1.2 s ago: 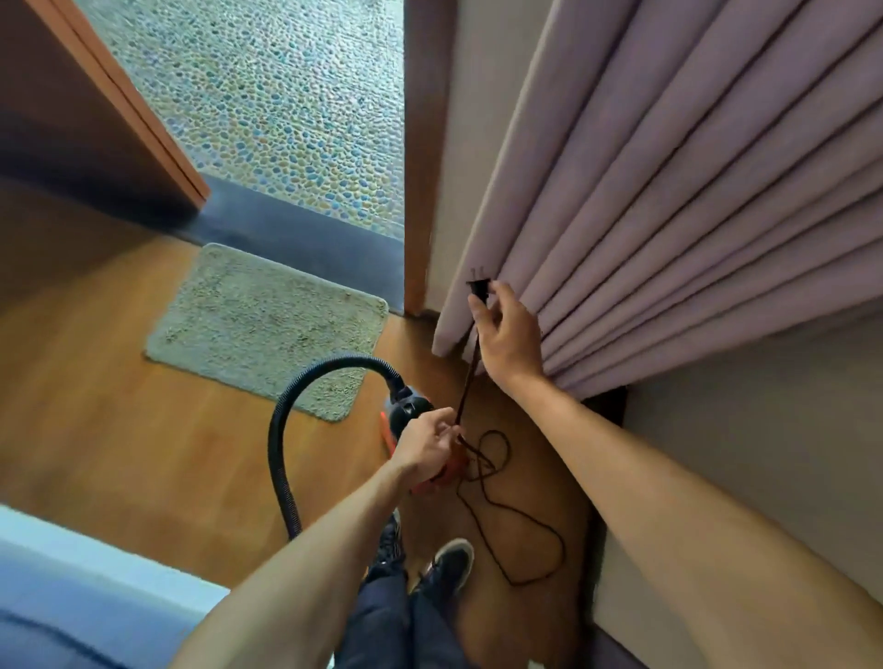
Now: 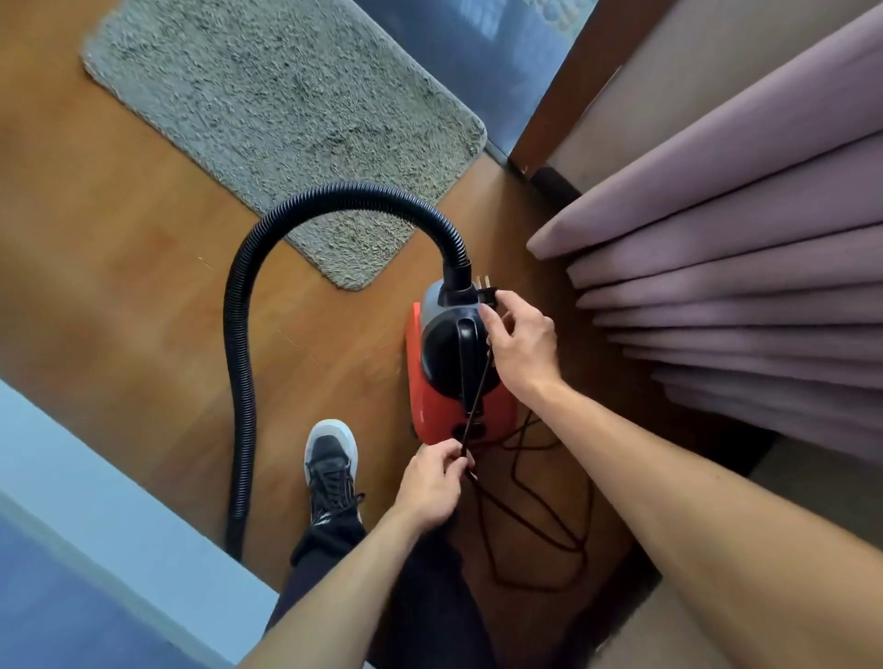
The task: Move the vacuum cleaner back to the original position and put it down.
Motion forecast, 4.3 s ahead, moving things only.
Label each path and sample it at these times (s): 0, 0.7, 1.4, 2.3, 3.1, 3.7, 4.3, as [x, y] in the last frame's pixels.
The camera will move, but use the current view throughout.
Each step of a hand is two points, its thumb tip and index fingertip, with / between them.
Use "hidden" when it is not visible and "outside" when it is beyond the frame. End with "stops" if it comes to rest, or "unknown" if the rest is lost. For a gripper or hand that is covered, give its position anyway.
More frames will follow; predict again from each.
red canister vacuum cleaner with black hose and cord: [458, 370] [458, 370] [446, 363] [433, 364] hidden hidden hidden
left hand: [462, 457]/[473, 469] [427, 451]/[425, 451] [251, 357]/[217, 341] [224, 349]/[205, 337] unknown
right hand: [484, 302]/[483, 299] [457, 319]/[467, 309] [453, 323]/[480, 324] [430, 317]/[449, 316] unknown

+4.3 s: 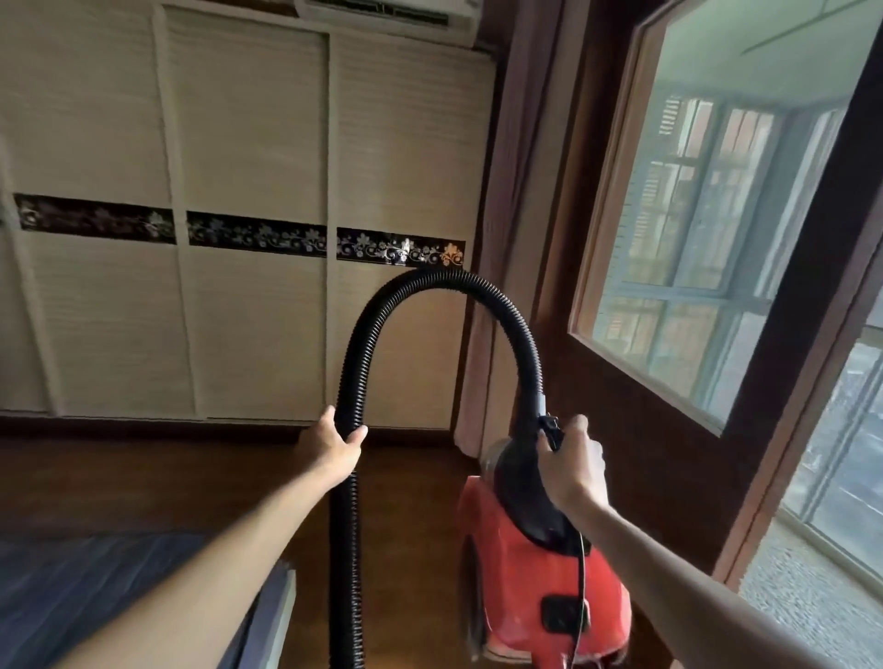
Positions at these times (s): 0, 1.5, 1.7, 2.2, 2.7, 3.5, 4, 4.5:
red canister vacuum cleaner with black hose and cord: [542, 552] [420, 327] [417, 323] [413, 319] [424, 314] [421, 315] [408, 339] [406, 367]
left hand: [362, 423]/[329, 404] [352, 288]/[343, 289] [357, 290]/[349, 290] [368, 290]/[362, 288] [395, 289]/[393, 287] [425, 291]/[426, 291] [434, 316]/[439, 315] [428, 352]/[432, 352]
right hand: [540, 433]/[562, 441] [426, 288]/[433, 291] [425, 288]/[432, 291] [423, 291]/[428, 294] [438, 290]/[440, 294] [441, 295]/[441, 298] [431, 327]/[431, 330] [427, 366]/[426, 368]

